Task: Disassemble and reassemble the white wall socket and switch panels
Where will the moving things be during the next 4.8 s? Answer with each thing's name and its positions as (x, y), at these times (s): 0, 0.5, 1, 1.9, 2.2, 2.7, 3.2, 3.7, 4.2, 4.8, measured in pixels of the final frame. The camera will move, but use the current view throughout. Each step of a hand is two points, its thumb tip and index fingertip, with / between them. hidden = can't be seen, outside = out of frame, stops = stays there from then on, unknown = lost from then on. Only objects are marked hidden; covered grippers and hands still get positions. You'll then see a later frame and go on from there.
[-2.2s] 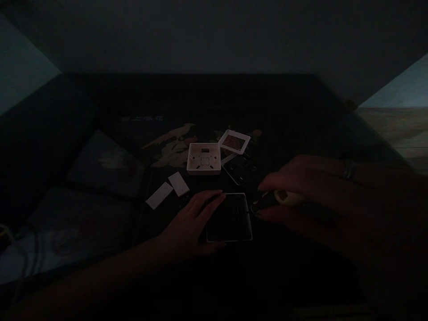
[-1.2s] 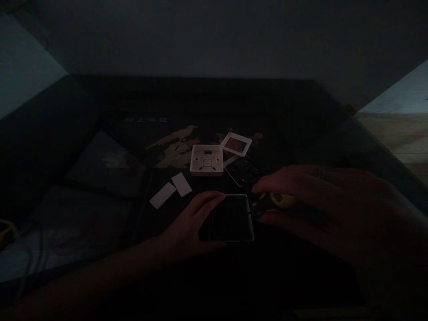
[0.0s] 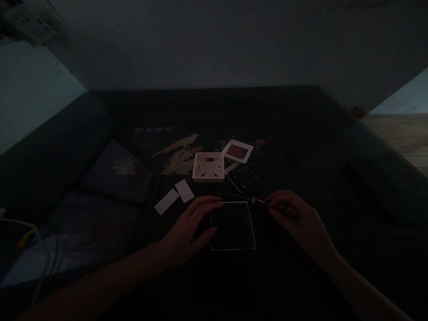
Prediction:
yellow and black screwdriver: (258, 202) (248, 202) stops
small dark screw: (205, 197) (205, 197) (209, 206) (217, 222) (217, 223) (219, 222) (219, 225) (219, 224) hidden hidden
left hand: (212, 225)/(222, 205) (189, 201)/(196, 200) (208, 200)/(210, 200) (216, 220)/(217, 222) (216, 223)/(219, 223) (216, 223)/(220, 223) (217, 227)/(222, 225) (216, 222)/(222, 223) (214, 218)/(219, 216) (227, 204)/(238, 204)
right hand: (270, 207)/(270, 207) (266, 213)/(254, 206) (265, 214)/(256, 205) (245, 245)/(240, 213) (246, 245)/(240, 214) (245, 245)/(239, 215) (246, 243)/(239, 214) (247, 244)/(239, 215) (246, 244)/(239, 215) (252, 243)/(250, 213)

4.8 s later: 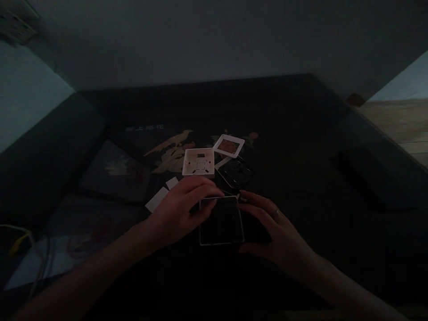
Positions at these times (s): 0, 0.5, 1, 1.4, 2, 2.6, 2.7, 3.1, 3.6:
yellow and black screwdriver: (241, 198) (221, 190) (183, 174) (180, 192) (183, 194) (186, 194) (186, 194) (187, 199) (190, 200)
left hand: (214, 199)/(224, 198) (267, 209)/(269, 204) (182, 162)/(175, 121) (174, 190)/(157, 166) (175, 188)/(165, 168) (180, 189)/(172, 172) (181, 189)/(174, 174) (182, 196)/(174, 180) (185, 204)/(182, 190)
right hand: (241, 236)/(239, 206) (289, 187)/(283, 182) (265, 205)/(259, 194) (235, 252)/(229, 201) (236, 243)/(230, 202) stops

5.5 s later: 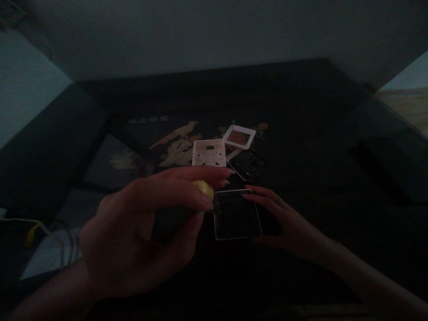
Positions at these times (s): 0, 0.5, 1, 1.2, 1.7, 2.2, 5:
yellow and black screwdriver: hidden (216, 207) (209, 201) (209, 203) (208, 198) (210, 196) hidden
right hand: (252, 236)/(243, 198) (253, 235)/(243, 197) (252, 235)/(242, 197) (252, 235)/(242, 198) (251, 236)/(245, 191) stops

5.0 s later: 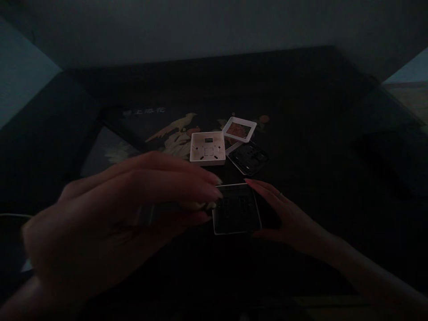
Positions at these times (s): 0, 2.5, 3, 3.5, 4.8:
yellow and black screwdriver: hidden (205, 202) (203, 200) (204, 197) (212, 167)

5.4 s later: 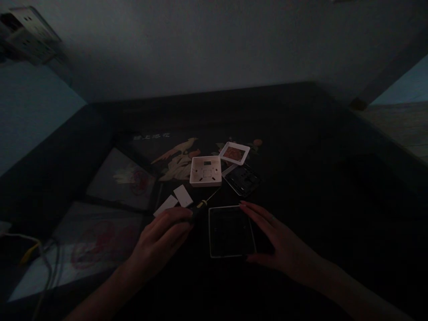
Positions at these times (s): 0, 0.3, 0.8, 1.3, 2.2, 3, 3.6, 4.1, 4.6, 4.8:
white rectangular switch rocker cover: (183, 196) (183, 196) (183, 196) (183, 196) (182, 196) (182, 194) (180, 195) (183, 196) (224, 229) (229, 226)
left hand: (185, 225)/(190, 230) (191, 228)/(200, 228) (194, 229)/(203, 227) (189, 248)/(202, 247) (193, 257)/(203, 253) (194, 258)/(205, 253) (194, 260)/(205, 256) (184, 234)/(195, 231) (209, 234)/(213, 234) (218, 214)/(219, 217)
right hand: (246, 256)/(239, 205) (246, 254)/(240, 205) (246, 253)/(240, 205) (247, 219)/(237, 199) (186, 200)/(172, 191) (185, 197)/(173, 188) (182, 196)/(168, 193) (188, 189)/(186, 188) (232, 237)/(231, 234) (241, 243)/(235, 226)

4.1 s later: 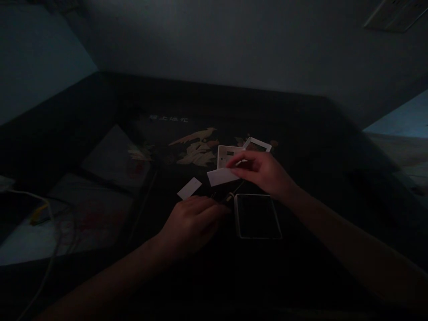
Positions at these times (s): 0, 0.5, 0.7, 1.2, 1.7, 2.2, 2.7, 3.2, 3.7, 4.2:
white rectangular switch rocker cover: (223, 177) (264, 211) (271, 209) (269, 207) (266, 215) (267, 216) (292, 202) (285, 208) (284, 207) (278, 208)
left hand: (220, 212)/(228, 212) (251, 214)/(251, 215) (262, 196)/(259, 200) (261, 199)/(256, 198) (260, 211)/(257, 202) (263, 215)/(260, 200) (254, 231)/(256, 199) (254, 235)/(261, 219) (246, 235)/(258, 219) (248, 234)/(258, 220)
right hand: (229, 171)/(225, 169) (271, 220)/(273, 216) (279, 226)/(277, 208) (278, 229)/(283, 209) (271, 228)/(270, 202) (268, 230)/(274, 196) (293, 216)/(288, 184) (286, 218)/(282, 187) (284, 219)/(279, 187) (280, 220)/(273, 190)

